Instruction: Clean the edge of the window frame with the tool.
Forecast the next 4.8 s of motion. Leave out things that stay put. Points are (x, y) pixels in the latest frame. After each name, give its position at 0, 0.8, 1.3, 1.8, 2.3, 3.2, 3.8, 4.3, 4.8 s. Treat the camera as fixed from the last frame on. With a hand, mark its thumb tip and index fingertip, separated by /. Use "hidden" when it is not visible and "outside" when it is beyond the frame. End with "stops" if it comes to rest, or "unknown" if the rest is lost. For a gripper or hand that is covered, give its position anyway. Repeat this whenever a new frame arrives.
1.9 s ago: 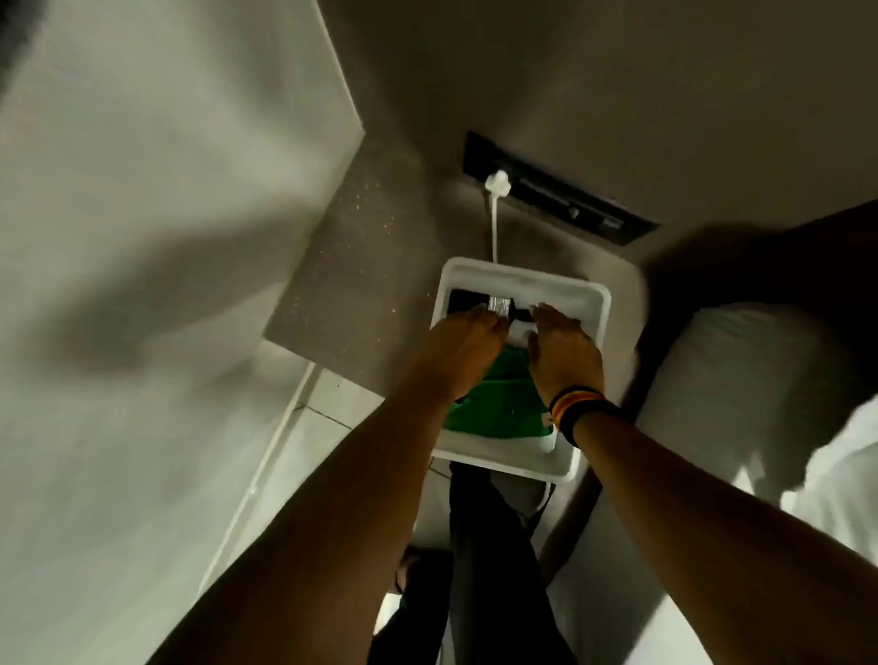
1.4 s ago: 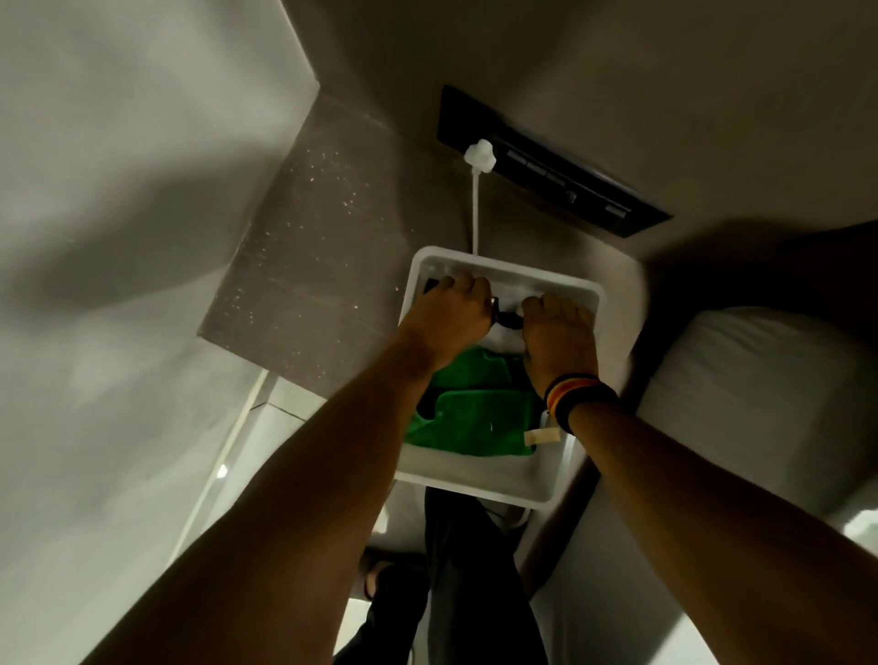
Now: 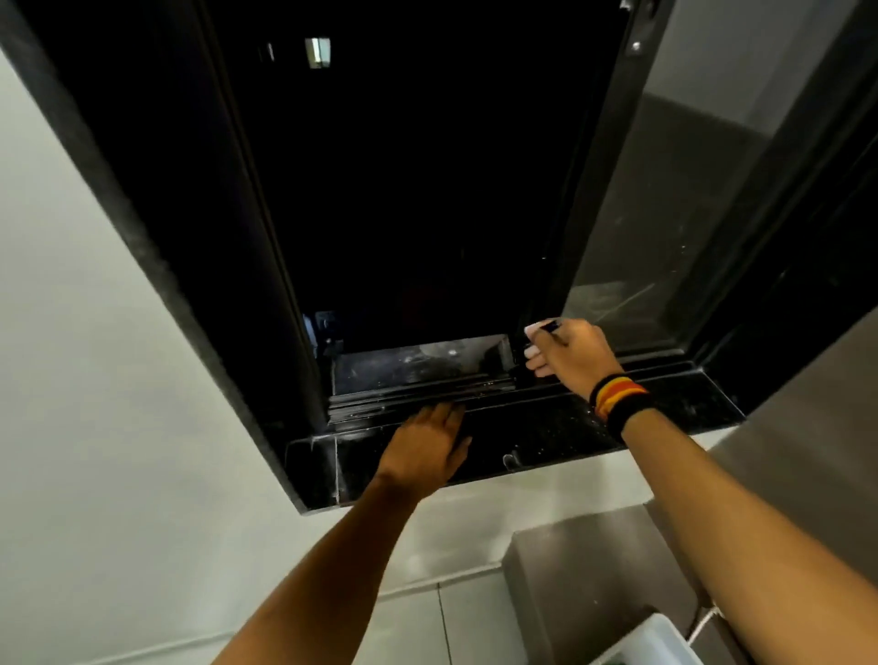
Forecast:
black brush with metal band: (519, 350) (461, 373) (397, 379) (353, 379) (349, 370) (348, 371) (429, 380) (528, 431) (522, 423)
left hand: (470, 436)/(464, 401) (415, 500)/(376, 451) (414, 502)/(377, 450) (414, 502)/(377, 450) (414, 503)/(376, 451) (413, 504)/(377, 452) (365, 407)/(383, 415) (488, 426)/(488, 425) (647, 402)/(671, 355)
right hand: (533, 330)/(525, 339) (455, 347)/(471, 365) (403, 356)/(409, 370) (354, 353)/(363, 369) (361, 341)/(357, 350) (346, 343)/(354, 357) (469, 346)/(464, 361) (575, 429)/(573, 435) (695, 436)/(729, 383)

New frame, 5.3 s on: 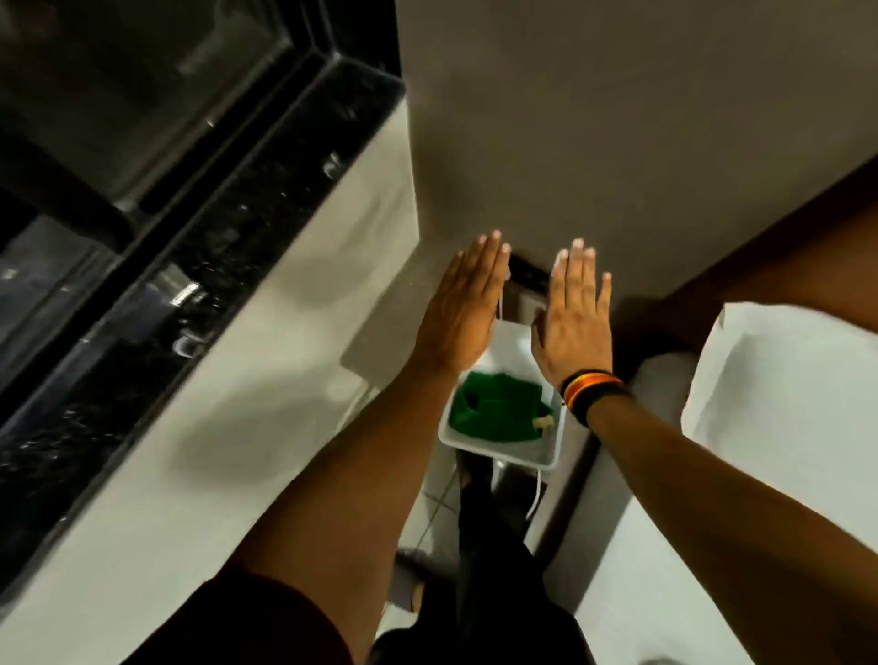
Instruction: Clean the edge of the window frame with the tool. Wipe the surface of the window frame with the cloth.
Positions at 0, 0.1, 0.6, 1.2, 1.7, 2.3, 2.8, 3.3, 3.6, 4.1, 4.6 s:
black brush with metal band: (176, 287) (176, 287) (176, 287) (176, 287) (176, 287) (180, 281) (157, 290) (34, 360) (36, 374) (249, 191) (274, 157)
green cloth: (499, 407) (499, 407) (499, 402) (469, 293) (342, 88) (339, 71) (276, 148) (167, 277) (93, 389) (63, 316) (63, 316)
left hand: (485, 296)/(498, 247) (490, 339)/(500, 296) (476, 409)/(484, 368) (438, 313)/(429, 301) (327, 142)/(332, 138) (179, 283)/(148, 251) (156, 302)/(128, 291) (44, 382)/(3, 366) (58, 394)/(0, 382) (256, 199)/(222, 181) (214, 207)/(199, 188)
right hand: (549, 315)/(570, 257) (541, 358)/(557, 310) (510, 417)/(531, 382) (500, 296)/(506, 276) (338, 33)/(321, 26) (324, 96)/(330, 56) (272, 154)/(277, 119) (189, 267)/(180, 226) (107, 373)/(96, 330) (274, 128)/(286, 117) (234, 179)/(214, 158)

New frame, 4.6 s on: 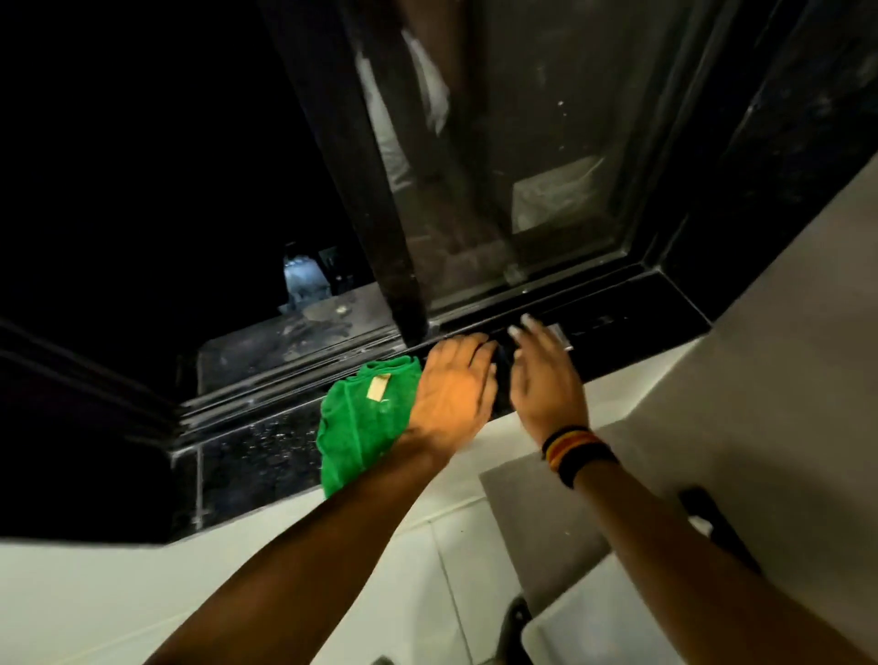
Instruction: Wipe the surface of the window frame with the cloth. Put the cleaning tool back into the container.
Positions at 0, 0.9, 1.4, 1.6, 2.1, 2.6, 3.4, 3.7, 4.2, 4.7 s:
black brush with metal band: (556, 337) (556, 337) (556, 337) (556, 337) (556, 337) (556, 337) (556, 337) (556, 337) (560, 340) (677, 557)
green cloth: (366, 418) (213, 497) (215, 529) (214, 501) (218, 530) (346, 597) outside (637, 631) stops
left hand: (493, 373)/(491, 347) (291, 481)/(276, 442) (256, 480)/(198, 493) (244, 456)/(189, 469) (239, 501)/(197, 508) (353, 547)/(343, 549) (587, 615)/(590, 607) (595, 503)/(610, 476) (561, 354)/(543, 327) (645, 572)/(653, 537)
right hand: (520, 358)/(515, 331) (435, 396)/(449, 362) (432, 398)/(448, 364) (434, 397)/(450, 364) (295, 502)/(312, 461) (419, 559)/(426, 547) outside (640, 510)/(659, 474) (595, 339)/(578, 316) (709, 587)/(710, 561)

